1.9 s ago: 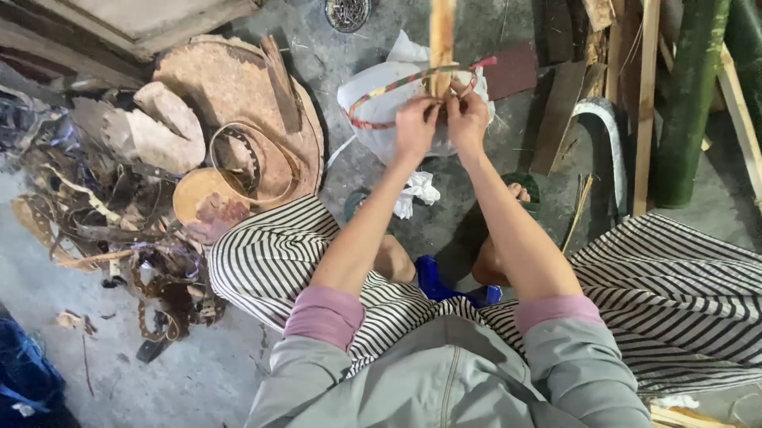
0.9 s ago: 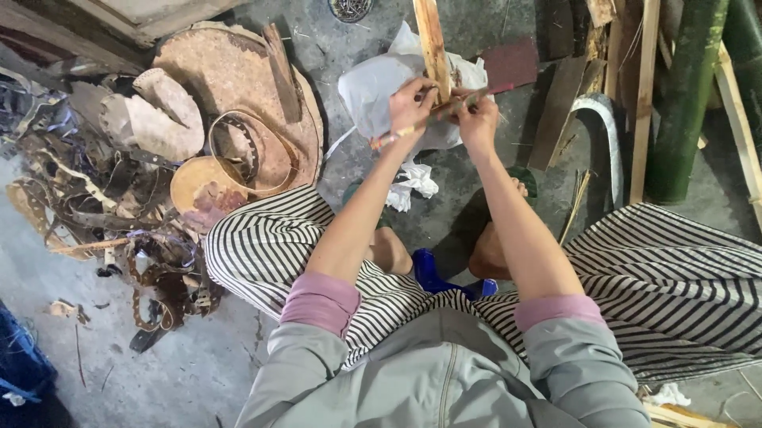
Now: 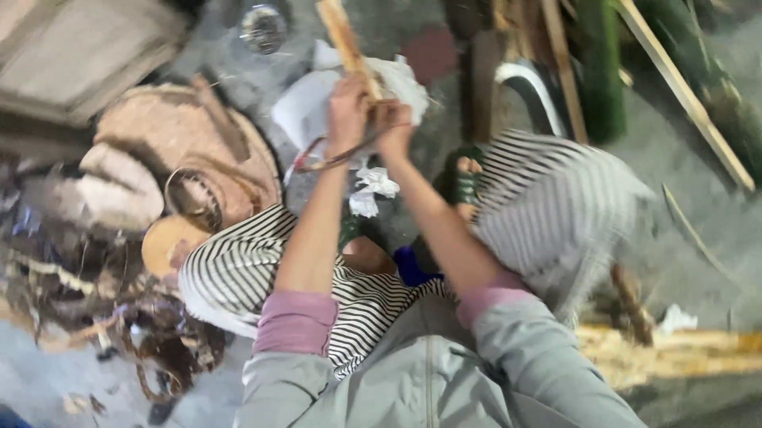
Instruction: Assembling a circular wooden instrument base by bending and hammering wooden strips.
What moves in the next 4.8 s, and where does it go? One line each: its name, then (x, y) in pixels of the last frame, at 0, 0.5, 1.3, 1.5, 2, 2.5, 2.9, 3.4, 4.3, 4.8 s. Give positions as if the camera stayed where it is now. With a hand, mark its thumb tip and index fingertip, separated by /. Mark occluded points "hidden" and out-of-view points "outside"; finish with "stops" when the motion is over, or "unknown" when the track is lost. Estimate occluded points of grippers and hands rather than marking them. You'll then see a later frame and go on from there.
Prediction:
thin bamboo hoop with red ties: (339, 149) (329, 158) (358, 126) (338, 114) (340, 90) (352, 121) (352, 126) (355, 119) (353, 118) (352, 111)
left hand: (366, 101)/(370, 84) (359, 102)/(360, 84) (354, 99)/(358, 85) (360, 97)/(359, 92) (351, 108)/(355, 94) (352, 109)/(355, 98) (357, 120)/(355, 113) (360, 117)/(358, 105) (356, 122)/(356, 110) (362, 115)/(356, 109)
right hand: (381, 108)/(386, 104) (358, 142)/(358, 127) (392, 101)/(390, 95) (383, 98)/(384, 96) (377, 107)/(372, 103) (387, 104)/(381, 99) (394, 106)/(383, 101) (381, 101)/(376, 95) stops

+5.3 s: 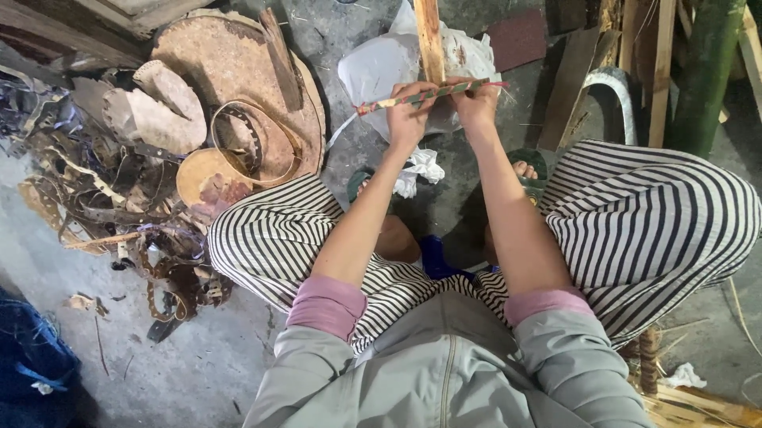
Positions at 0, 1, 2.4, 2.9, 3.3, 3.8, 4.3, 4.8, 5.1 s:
thin bamboo hoop with red ties: (425, 95) (421, 96) (422, 104) (423, 114) (421, 113) (419, 113) (414, 112) (418, 102) (401, 121)
left hand: (434, 101)/(436, 89) (427, 104)/(435, 89) (437, 109)/(439, 89) (430, 102)/(436, 88) (428, 102)/(434, 87) (426, 104)/(432, 87) (427, 101)/(431, 89) (436, 97)/(434, 97) (420, 94)/(422, 95)
right hand: (454, 89)/(448, 82) (451, 89)/(444, 84) (450, 89)/(449, 83) (449, 90)/(446, 83) (446, 91)/(445, 83) (458, 122)/(459, 113) (454, 138)/(449, 130) (461, 108)/(465, 95) (609, 130)/(568, 99)

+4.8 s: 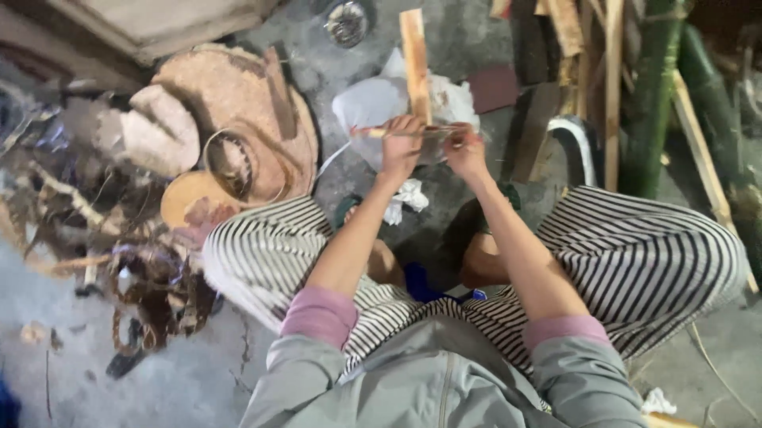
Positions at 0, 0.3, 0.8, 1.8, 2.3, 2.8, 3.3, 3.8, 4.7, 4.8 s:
thin bamboo hoop with red ties: (411, 132) (396, 149) (391, 148) (383, 151) (384, 155) (394, 157) (400, 159) (399, 156) (412, 137) (413, 135)
wooden-handled claw hammer: hidden hidden hidden hidden hidden hidden (636, 267) (600, 258) (734, 394) (735, 424)
left hand: (427, 127)/(425, 127) (413, 124)/(415, 125) (409, 128)/(411, 122) (408, 124)/(408, 122) (407, 128)/(408, 124) (412, 127)/(414, 127) (417, 127)/(417, 126) (416, 129)/(416, 126) (421, 114)/(421, 111) (421, 114)/(422, 111)
right hand: (449, 137)/(452, 126) (589, 150)/(551, 125) (720, 277)/(715, 264) unknown

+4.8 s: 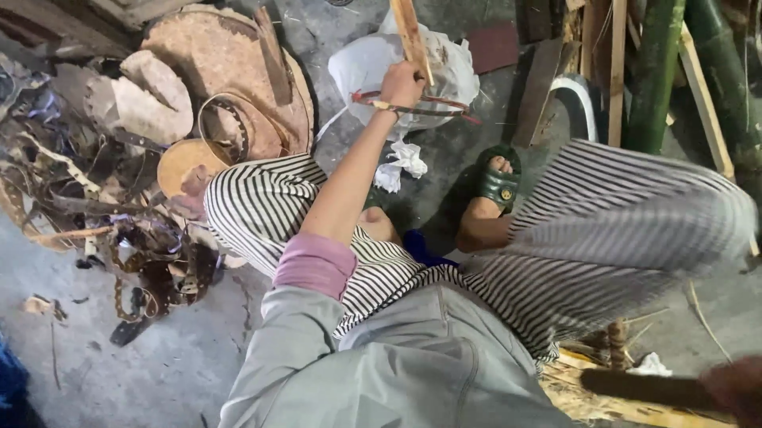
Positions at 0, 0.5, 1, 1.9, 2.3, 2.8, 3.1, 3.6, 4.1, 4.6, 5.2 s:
thin bamboo hoop with red ties: (411, 105) (409, 113) (390, 106) (535, 106) (564, 112) (547, 111) (553, 122) (546, 119) (544, 119) (506, 111) (467, 68)
short flat wooden slat: (411, 36) (411, 36) (411, 36) (411, 36) (411, 36) (411, 36) (411, 36) (411, 36) (365, 39) (357, 59) (321, 44)
wooden-handled claw hammer: (691, 392) (486, 137) (454, 138) (545, 160) (549, 170) (545, 170) (548, 177) (547, 172) (541, 175) (519, 153) (488, 102)
block wrapped in white plastic bag: (404, 77) (404, 77) (404, 77) (397, 88) (391, 94) (392, 93) (393, 89) (386, 87) stops
left hand: (420, 82)/(421, 80) (416, 87)/(417, 86) (421, 88)/(419, 86) (367, 91)/(338, 101) (366, 96)/(337, 109) (371, 102)/(334, 106) (371, 91)/(329, 105) (397, 52)/(386, 76) (383, 82)/(383, 83) (382, 96)/(382, 103) (340, 90)/(346, 93)
right hand: (738, 377)/(727, 365) (457, 144)/(476, 113) (422, 153)/(428, 127) (575, 114)/(589, 102) (593, 125)/(598, 121) (577, 124)/(583, 116) (583, 134)/(589, 127) (574, 132)/(577, 125) (573, 134)/(571, 130) (518, 120)/(524, 116) (470, 71)/(477, 73)

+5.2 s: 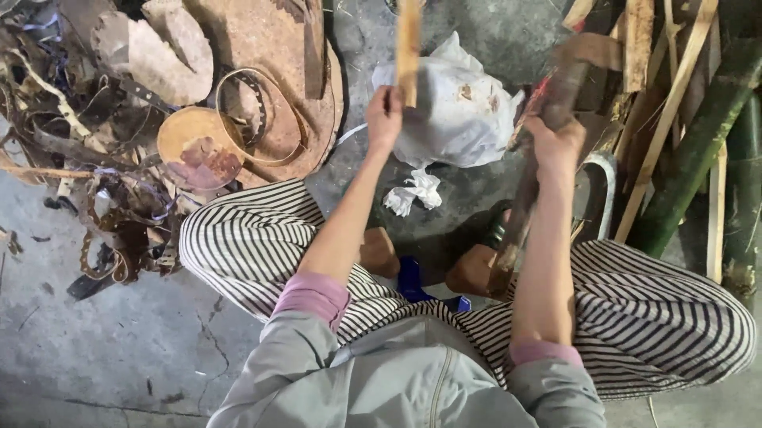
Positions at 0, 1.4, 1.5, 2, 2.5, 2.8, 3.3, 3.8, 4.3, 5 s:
thin bamboo hoop with red ties: (532, 109) (604, 125) (605, 127) (584, 120) (587, 120) (585, 127) (575, 131) (555, 129) (546, 120) (558, 136)
short flat wooden slat: (408, 48) (457, 49) (457, 49) (457, 49) (457, 49) (457, 49) (457, 49) (457, 49) (412, 92) (451, 63)
wooden-handled claw hammer: (543, 149) (613, 172) (616, 175) (597, 171) (598, 171) (594, 175) (582, 181) (570, 177) (568, 172) (563, 176)
left hand: (396, 90)/(399, 94) (455, 89)/(449, 57) (455, 92)/(447, 61) (460, 99)/(463, 62) (460, 102)/(462, 69) (460, 100)/(458, 71) (474, 71)/(458, 50) (410, 62)/(398, 47) (386, 83)/(365, 83) (426, 61)/(420, 55)
right hand: (535, 113)/(540, 117) (600, 152)/(608, 147) (599, 153)/(607, 147) (582, 147)/(594, 138) (584, 147)/(590, 142) (581, 149)/(586, 145) (572, 151)/(578, 148) (554, 149)/(559, 153) (553, 144)/(563, 146) (559, 147)/(567, 148)

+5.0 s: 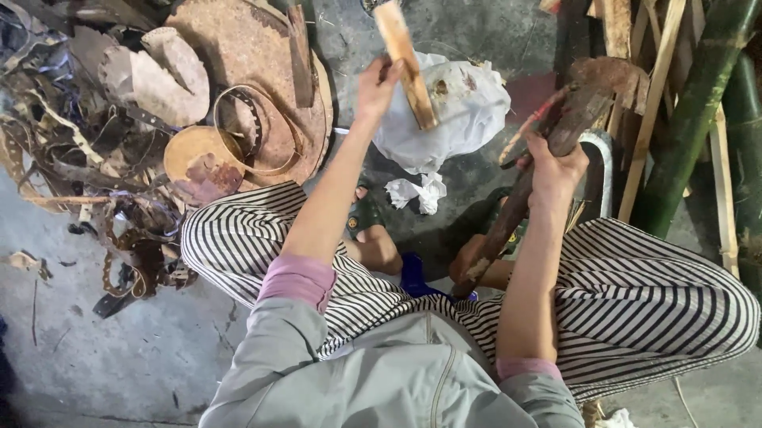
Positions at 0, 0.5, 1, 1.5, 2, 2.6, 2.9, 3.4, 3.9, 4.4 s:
thin bamboo hoop with red ties: (532, 125) (527, 122) (522, 125) (518, 129) (548, 126) (581, 124) (619, 132) (679, 98) (622, 58) (591, 105)
short flat wooden slat: (406, 65) (422, 58) (399, 99) (404, 84) (406, 84) (402, 95) (402, 95) (402, 95) (402, 83) (412, 68)
wooden-handled claw hammer: (542, 164) (538, 164) (533, 168) (531, 167) (559, 164) (605, 186) (610, 179) (637, 135) (568, 121) (536, 152)
left hand: (402, 66)/(398, 62) (407, 60)/(407, 58) (381, 102)/(385, 104) (391, 84)/(388, 89) (393, 93)/(389, 101) (428, 104)/(434, 97) (437, 69)/(440, 69) (414, 77)/(418, 79) (409, 81)/(412, 80) (412, 85)/(407, 81)
right hand: (535, 136)/(543, 136) (523, 137)/(530, 136) (518, 136)/(523, 139) (523, 133)/(526, 137) (552, 132)/(560, 136) (592, 155)/(609, 145) (597, 131)/(628, 128) (633, 109)/(670, 90) (567, 94)/(585, 90) (531, 121)/(543, 119)

